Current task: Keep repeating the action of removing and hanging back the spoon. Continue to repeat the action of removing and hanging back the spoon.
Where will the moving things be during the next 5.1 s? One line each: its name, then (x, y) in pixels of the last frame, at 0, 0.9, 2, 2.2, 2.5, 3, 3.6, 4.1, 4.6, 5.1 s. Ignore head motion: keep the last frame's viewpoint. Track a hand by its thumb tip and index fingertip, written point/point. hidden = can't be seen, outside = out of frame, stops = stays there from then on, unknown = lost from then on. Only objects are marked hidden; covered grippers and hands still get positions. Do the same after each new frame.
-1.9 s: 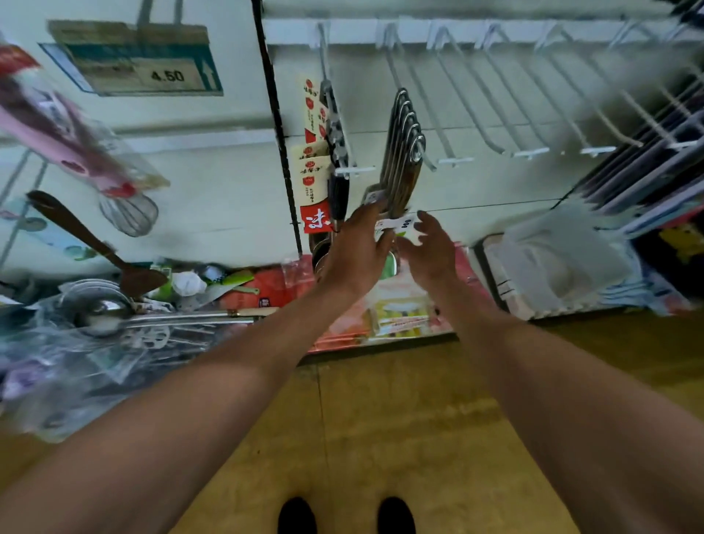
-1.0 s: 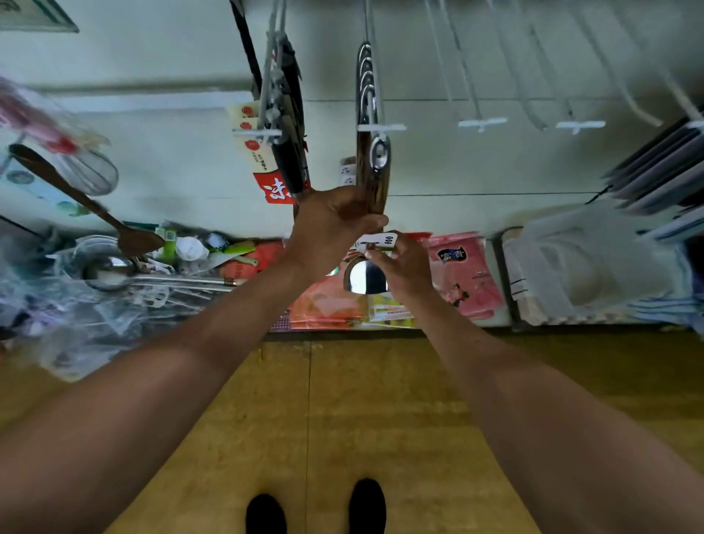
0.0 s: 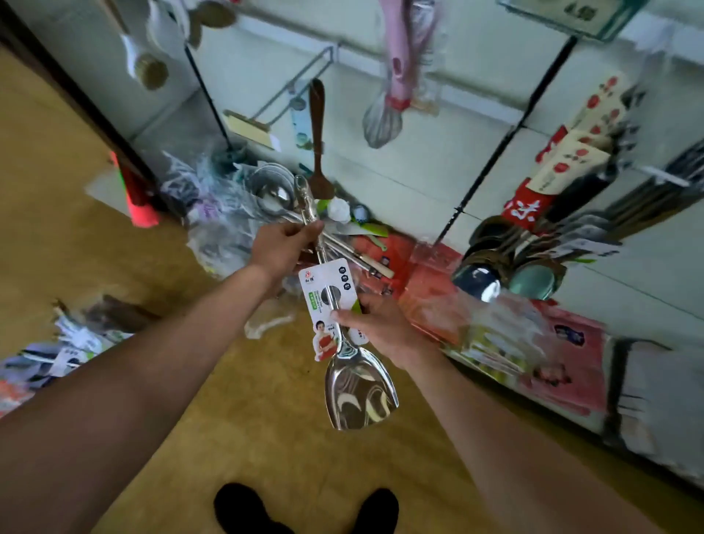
steel spatula with card label: (329, 291) outside (66, 362) (59, 367) (56, 367) (47, 364) (47, 364) hidden hidden hidden
left hand: (323, 224)/(321, 237) outside (44, 357)/(48, 363) (37, 359)/(41, 367) (39, 358)/(21, 369) outside outside (127, 172)/(140, 140) (590, 362)/(573, 281) (653, 265)/(644, 229)
right hand: (333, 315)/(330, 308) outside (81, 362)/(91, 350) (78, 367)/(95, 358) (74, 368)/(88, 353) (7, 315)/(16, 293) outside (140, 179)/(194, 161) (548, 381)/(619, 367) (610, 304)/(668, 292)

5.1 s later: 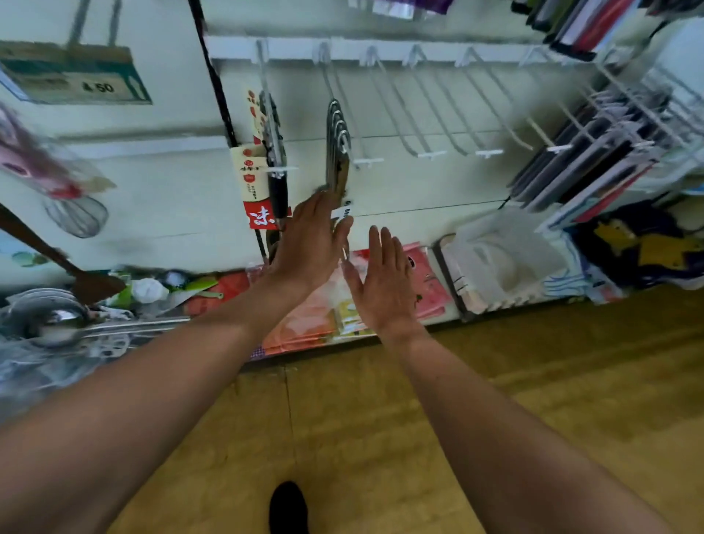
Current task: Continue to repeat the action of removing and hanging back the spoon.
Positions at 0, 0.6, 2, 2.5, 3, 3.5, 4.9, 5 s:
steel spatula with card label: (339, 204) (340, 217) (200, 373) outside outside outside outside outside
left hand: (346, 219)/(332, 194) (346, 196)/(337, 194) (177, 321)/(181, 328) outside outside outside outside outside
right hand: (347, 259)/(377, 226) (339, 232)/(354, 223) (216, 397)/(208, 388) outside outside outside outside outside

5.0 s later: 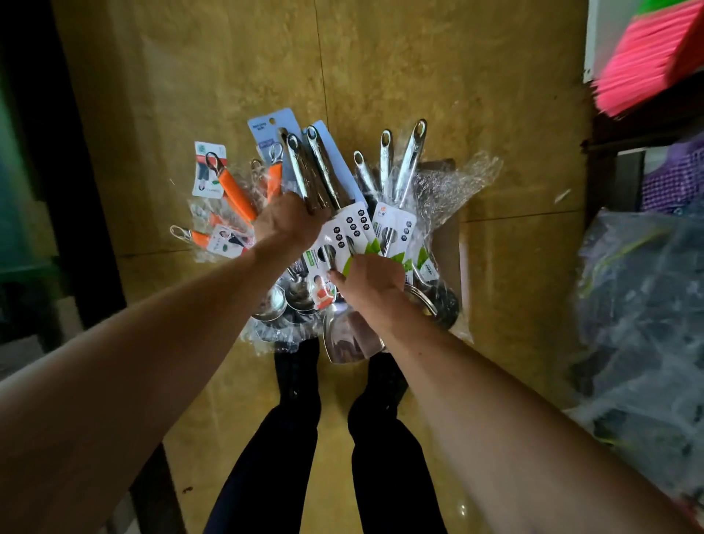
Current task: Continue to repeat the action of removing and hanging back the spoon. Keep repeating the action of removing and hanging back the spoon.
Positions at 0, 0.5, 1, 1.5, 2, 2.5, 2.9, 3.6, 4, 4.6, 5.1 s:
steel spatula with card label: (327, 247) (324, 238) (330, 230) stops
left hand: (328, 203)/(306, 228) (313, 185)/(292, 220) outside unknown
right hand: (328, 268)/(365, 282) (337, 242)/(355, 223) (587, 62)/(655, 14) unknown

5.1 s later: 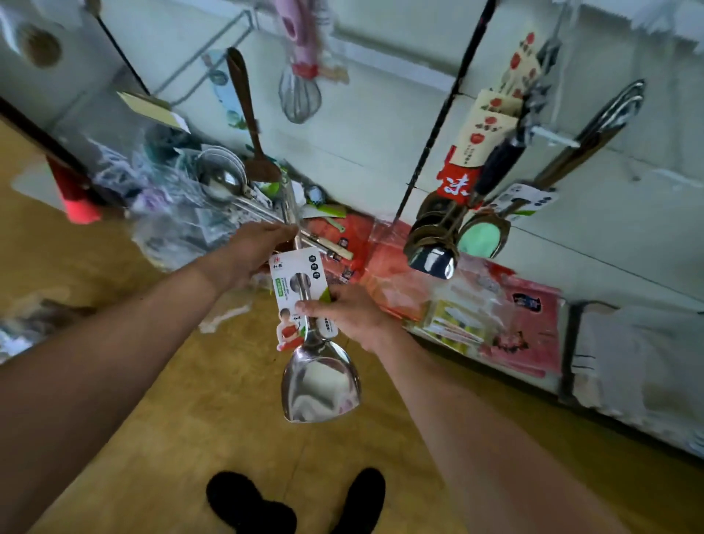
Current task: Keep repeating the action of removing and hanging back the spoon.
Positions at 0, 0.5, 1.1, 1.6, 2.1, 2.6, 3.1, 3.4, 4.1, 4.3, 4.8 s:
steel spatula with card label: (300, 282) (111, 289) outside outside outside outside outside outside outside outside hidden
left hand: (296, 229)/(294, 241) (134, 224)/(148, 224) outside outside outside outside outside outside outside outside (49, 170)/(88, 126)
right hand: (300, 309)/(301, 303) (74, 323)/(72, 311) outside outside outside (3, 389)/(10, 370) outside/(2, 367) outside outside outside (109, 185)/(172, 164)

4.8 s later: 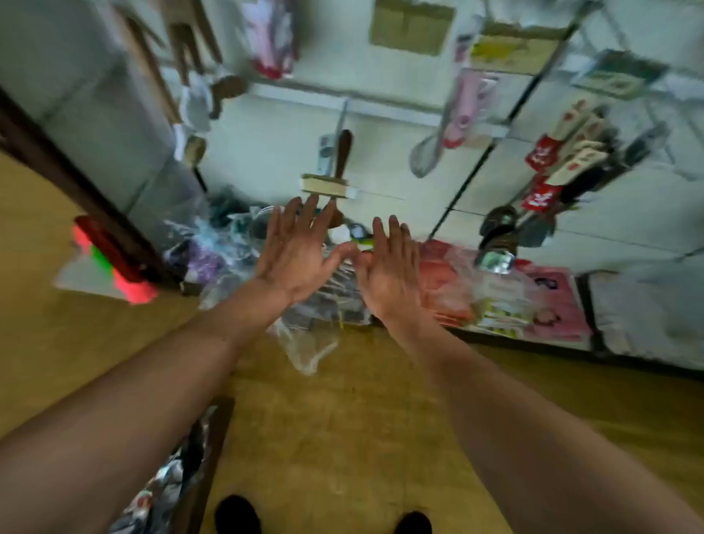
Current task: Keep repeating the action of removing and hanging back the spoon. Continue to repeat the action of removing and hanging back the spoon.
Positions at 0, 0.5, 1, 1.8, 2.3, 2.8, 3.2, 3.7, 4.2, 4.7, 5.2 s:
steel spatula with card label: hidden (607, 201) (607, 201) (607, 199) (603, 257) (542, 276) (413, 303) (255, 374) (67, 435) outside (89, 460)
left hand: (352, 242)/(328, 208) (697, 278)/(653, 230) (663, 240)/(642, 209) (623, 187)/(615, 187) (645, 228)/(643, 228) (589, 248)/(576, 246) (391, 261)/(393, 270) (203, 322)/(212, 321) outside/(20, 390) outside (59, 455)/(51, 461)
right hand: (355, 247)/(378, 224) (670, 286)/(698, 264) (660, 265)/(685, 246) (610, 245)/(629, 231) (602, 272)/(596, 266) (539, 304)/(526, 292) (434, 326)/(417, 316) (240, 401)/(225, 414) (69, 461)/(81, 455) outside/(5, 400) (90, 467)/(104, 455)

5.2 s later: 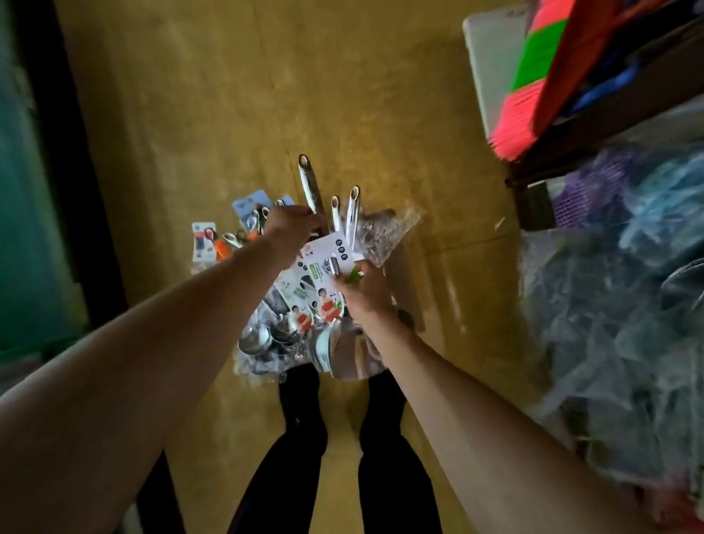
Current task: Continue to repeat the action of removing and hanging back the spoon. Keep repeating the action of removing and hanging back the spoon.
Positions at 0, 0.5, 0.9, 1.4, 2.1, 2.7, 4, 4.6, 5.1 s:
steel spatula with card label: (331, 261) (329, 276) (326, 274) (330, 282) (330, 282) hidden hidden hidden hidden
left hand: (323, 224)/(318, 228) (325, 246)/(318, 247) (325, 226)/(322, 223) (432, 79)/(404, 18) outside unknown
right hand: (327, 273)/(343, 276) (336, 286)/(356, 289) (342, 267)/(351, 264) (435, 89)/(480, 66) outside unknown

